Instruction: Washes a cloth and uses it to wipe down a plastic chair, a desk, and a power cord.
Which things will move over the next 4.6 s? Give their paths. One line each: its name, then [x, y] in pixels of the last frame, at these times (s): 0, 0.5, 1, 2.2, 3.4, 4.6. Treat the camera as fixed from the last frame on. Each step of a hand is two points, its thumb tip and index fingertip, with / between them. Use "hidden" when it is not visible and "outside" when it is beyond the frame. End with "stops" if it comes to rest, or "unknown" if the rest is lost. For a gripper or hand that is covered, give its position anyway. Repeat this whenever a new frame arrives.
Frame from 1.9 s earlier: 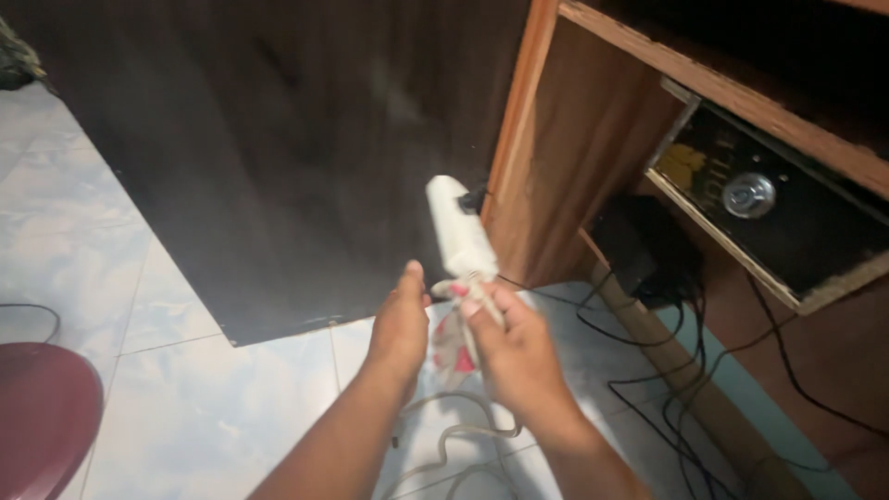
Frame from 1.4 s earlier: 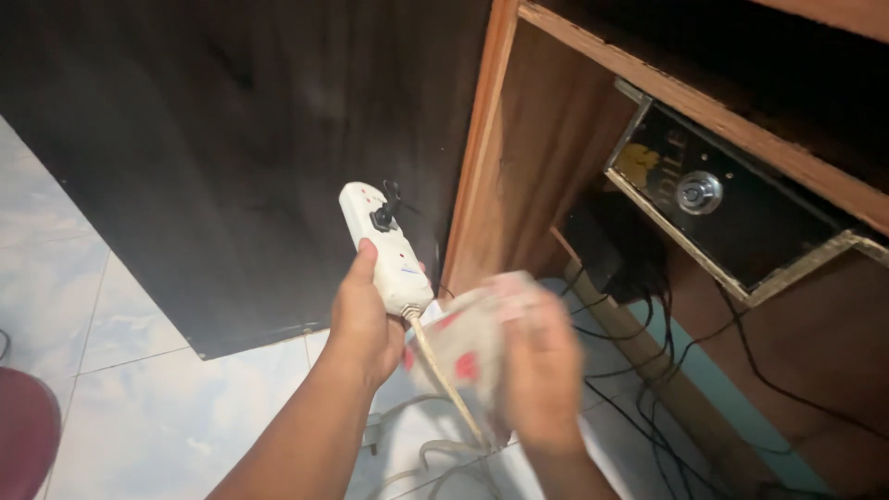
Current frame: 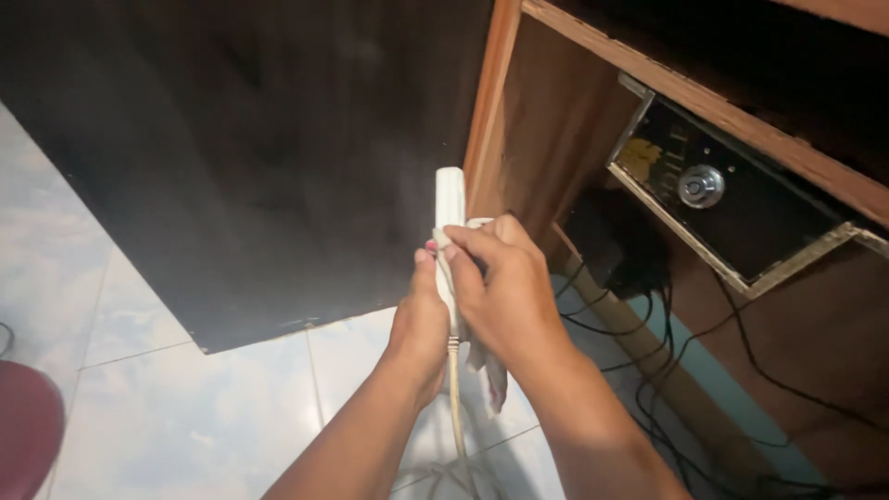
white power strip with cream cord: [449, 219] [423, 265] [431, 331] [428, 354] [497, 380] [500, 361]
off-white cloth with red spots: [483, 354] [448, 350] [483, 388] [471, 409] [585, 366] [543, 336]
left hand: [422, 251]/[461, 254] [394, 276]/[443, 286] [438, 337]/[450, 339] [445, 367]/[458, 374] [520, 389]/[499, 379] [523, 316]/[556, 338]
right hand: [453, 253]/[446, 235] [455, 324]/[448, 307] [508, 349]/[502, 343] [476, 370]/[476, 365] [583, 363]/[585, 348] [539, 335]/[561, 312]

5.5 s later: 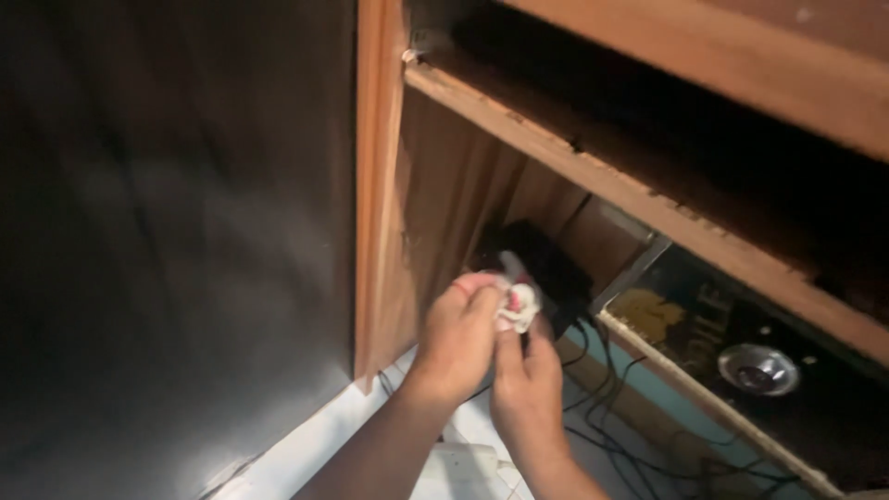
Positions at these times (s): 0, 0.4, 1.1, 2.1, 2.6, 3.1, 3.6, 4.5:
white power strip with cream cord: [465, 460] [465, 460] [465, 460] [465, 460] [465, 460] [465, 460] [476, 466] outside
off-white cloth with red spots: [515, 304] [494, 386] outside outside outside outside outside outside
left hand: [494, 291]/[508, 288] [443, 372]/[442, 383] outside outside outside outside outside outside
right hand: [508, 325]/[509, 300] [502, 387]/[498, 371] outside outside outside outside outside [482, 497]/outside

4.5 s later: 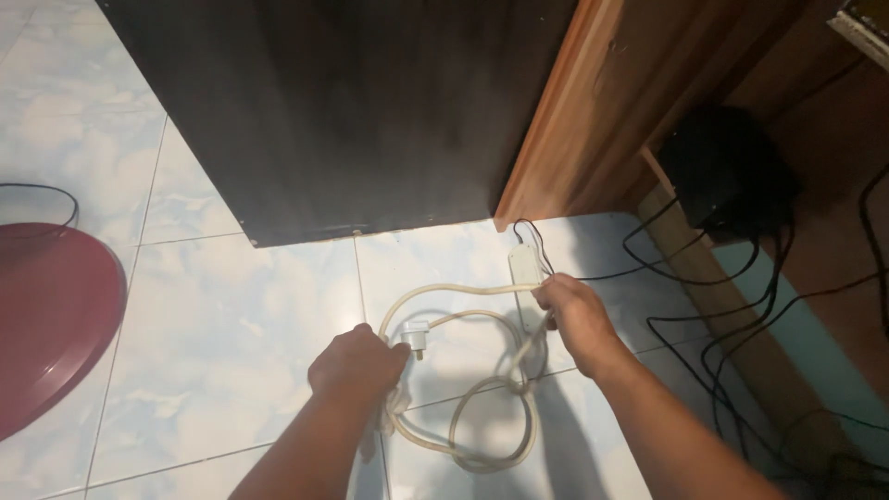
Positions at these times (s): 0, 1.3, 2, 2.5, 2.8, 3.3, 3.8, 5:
white power strip with cream cord: [528, 287] [522, 326] [524, 282] [514, 264] [523, 263] [546, 294] [542, 295] [526, 292]
off-white cloth with red spots: [381, 414] [504, 266] [484, 241] [472, 226] [505, 304] [437, 360] [435, 358] [430, 310]
left hand: [409, 350]/[374, 354] [508, 231]/[500, 225] [477, 199]/[472, 190] [436, 206]/[423, 176] [527, 325]/[509, 244] [515, 309]/[521, 330] [560, 306]/[551, 310] [512, 156]/[509, 210]
right hand: [541, 292]/[541, 303] [523, 292]/[497, 309] [477, 357]/[476, 299] [512, 277]/[508, 268] [513, 260]/[506, 250] [564, 272]/[545, 202] [588, 253]/[583, 243] [474, 360]/[475, 384]

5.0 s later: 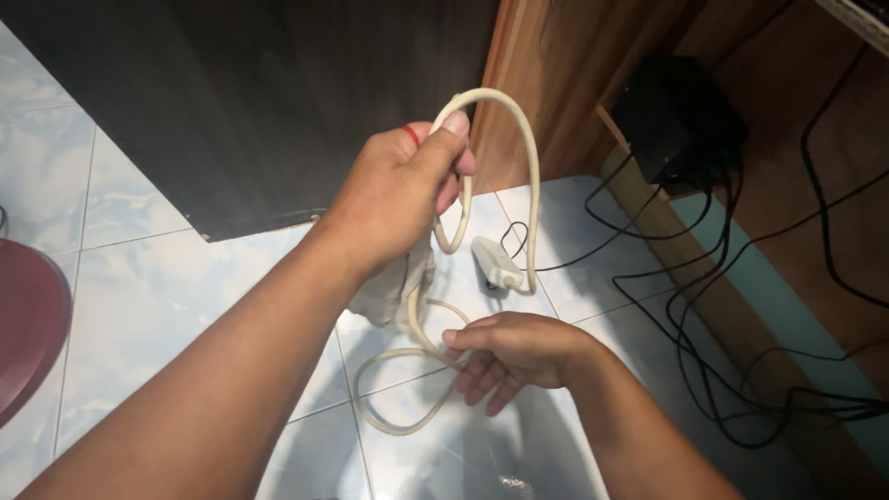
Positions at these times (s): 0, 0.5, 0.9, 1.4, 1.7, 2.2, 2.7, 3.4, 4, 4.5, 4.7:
white power strip with cream cord: [495, 264] [486, 258] [491, 259] [495, 277] [494, 275] [498, 272] [496, 275] [501, 265] [507, 256] [515, 227] [503, 264]
off-white cloth with red spots: [389, 292] [381, 305] [410, 305] [397, 318] [367, 301] [388, 313] [423, 292] [394, 314] [398, 331] [387, 339] [382, 331]
left hand: [460, 120]/[463, 179] [464, 168]/[460, 213] [451, 156]/[433, 169] [525, 241]/[477, 237] [490, 279]/[464, 246] [494, 169]/[449, 218] [472, 102]/[465, 174] [499, 217]/[471, 229] [490, 258]/[484, 254] [528, 271]/[513, 261] [536, 241]/[493, 237]
right hand: [448, 338]/[452, 361] [495, 257]/[492, 227] [528, 257]/[517, 225] [511, 234]/[488, 217] [514, 217]/[540, 144] [517, 193]/[526, 169] [492, 264]/[478, 298] [510, 255]/[501, 242] [547, 227]/[518, 210] [497, 277]/[505, 207] [482, 230]/[508, 206]

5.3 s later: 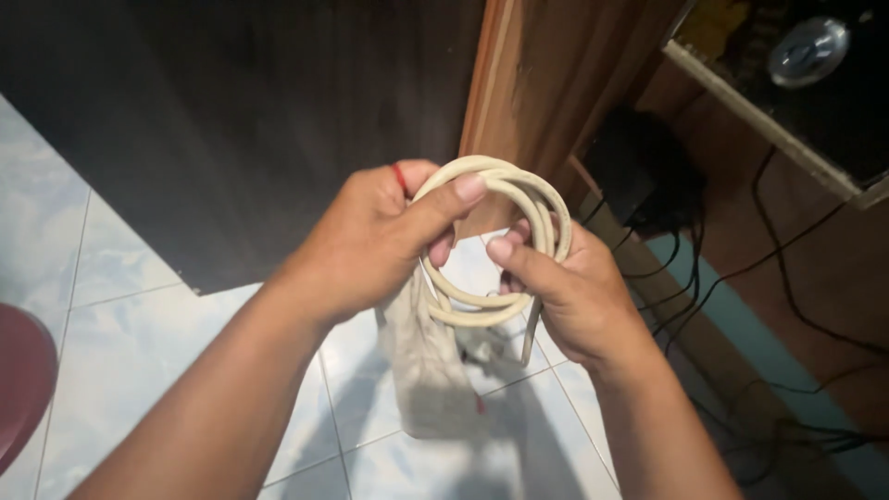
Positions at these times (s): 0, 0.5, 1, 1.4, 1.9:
white power strip with cream cord: [493, 303] [463, 255] [458, 245] [507, 232] [521, 174]
off-white cloth with red spots: [425, 354] [361, 293] [339, 315] [430, 297] [452, 199]
left hand: [482, 188]/[472, 229] [416, 104]/[429, 163] [428, 134]/[420, 183] [482, 105]/[484, 160] [492, 9]/[489, 66]
right hand: [497, 254]/[506, 235] [542, 251]/[524, 248] [473, 338]/[473, 339] [610, 216]/[510, 168] [520, 264]/[502, 250]

